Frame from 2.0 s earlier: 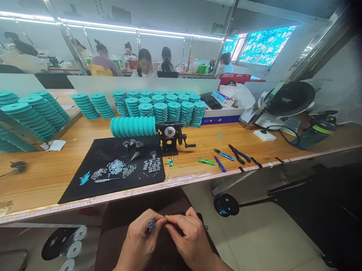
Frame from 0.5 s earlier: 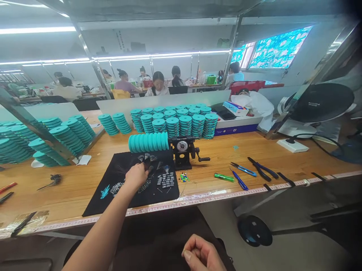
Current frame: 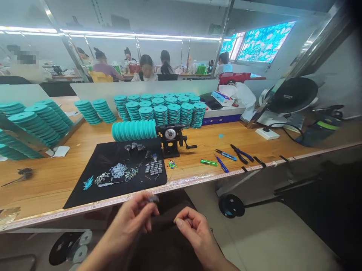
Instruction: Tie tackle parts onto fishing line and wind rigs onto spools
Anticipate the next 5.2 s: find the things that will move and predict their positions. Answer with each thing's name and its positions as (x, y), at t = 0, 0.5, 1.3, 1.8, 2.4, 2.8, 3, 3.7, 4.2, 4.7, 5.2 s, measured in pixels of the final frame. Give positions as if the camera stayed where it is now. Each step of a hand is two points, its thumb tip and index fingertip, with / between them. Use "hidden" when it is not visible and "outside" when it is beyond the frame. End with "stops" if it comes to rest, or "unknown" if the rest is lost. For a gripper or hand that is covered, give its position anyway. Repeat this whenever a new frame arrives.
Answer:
bundle of dark line stoppers on wires: (153, 199) (160, 227) (156, 228) (153, 228) (156, 232) (155, 232) (155, 232) (156, 229) stops
left hand: (155, 200)/(154, 200) (167, 229)/(166, 240) (169, 228)/(168, 236) (167, 228)/(166, 235) (166, 230)/(166, 234) (166, 231)/(166, 233) (167, 231)/(166, 234) (172, 230)/(168, 238) stops
right hand: (177, 218)/(179, 228) (173, 223)/(174, 231) (171, 227)/(172, 234) (172, 222)/(169, 229) (171, 224)/(171, 229) (173, 222)/(171, 227) (173, 223)/(171, 228) (172, 226)/(171, 231) (170, 229)/(168, 230) (169, 231)/(167, 230) (172, 236)/(170, 222)

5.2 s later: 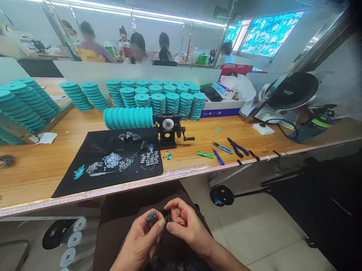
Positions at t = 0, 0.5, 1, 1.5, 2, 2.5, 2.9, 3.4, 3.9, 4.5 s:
right hand: (167, 225)/(165, 212) (171, 210)/(174, 217) (170, 212)/(171, 218) (170, 213)/(170, 219) (170, 213)/(171, 220) (171, 214)/(171, 221) (171, 213)/(172, 220) (171, 214)/(173, 221) stops

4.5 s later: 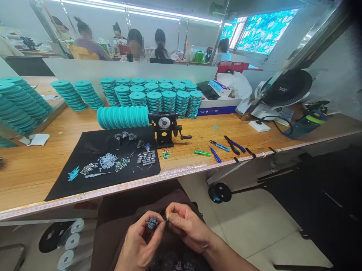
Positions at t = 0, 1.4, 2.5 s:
right hand: (169, 215)/(169, 221) (167, 211)/(169, 219) (163, 220)/(163, 225)

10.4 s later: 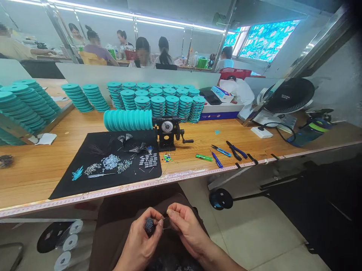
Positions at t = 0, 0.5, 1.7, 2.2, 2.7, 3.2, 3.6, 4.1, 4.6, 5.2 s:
bundle of gray line stoppers on wires: (150, 225) (141, 229) hidden hidden (116, 149) stops
left hand: (164, 220)/(162, 225) (161, 221)/(161, 227) (136, 152)/(133, 156) (125, 142)/(124, 141) (100, 166)/(99, 170) (104, 167)/(100, 170) (151, 210)/(150, 212) (154, 214)/(155, 222) (158, 217)/(155, 227) (158, 218)/(156, 229)
right hand: (169, 210)/(169, 217) (165, 219)/(163, 216) unknown

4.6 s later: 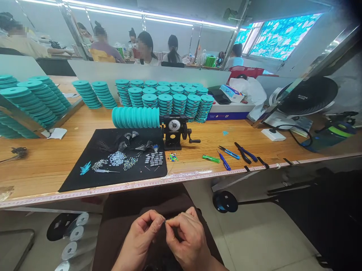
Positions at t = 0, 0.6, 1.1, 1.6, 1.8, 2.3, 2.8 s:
left hand: (163, 217)/(160, 228) (163, 219)/(161, 230) (163, 217)/(159, 231) (161, 217)/(161, 229) (156, 211)/(157, 225) (163, 217)/(164, 218) (159, 213)/(160, 224)
right hand: (172, 222)/(170, 234) (173, 223)/(172, 235) (170, 223)/(165, 223) (168, 222)/(166, 228) stops

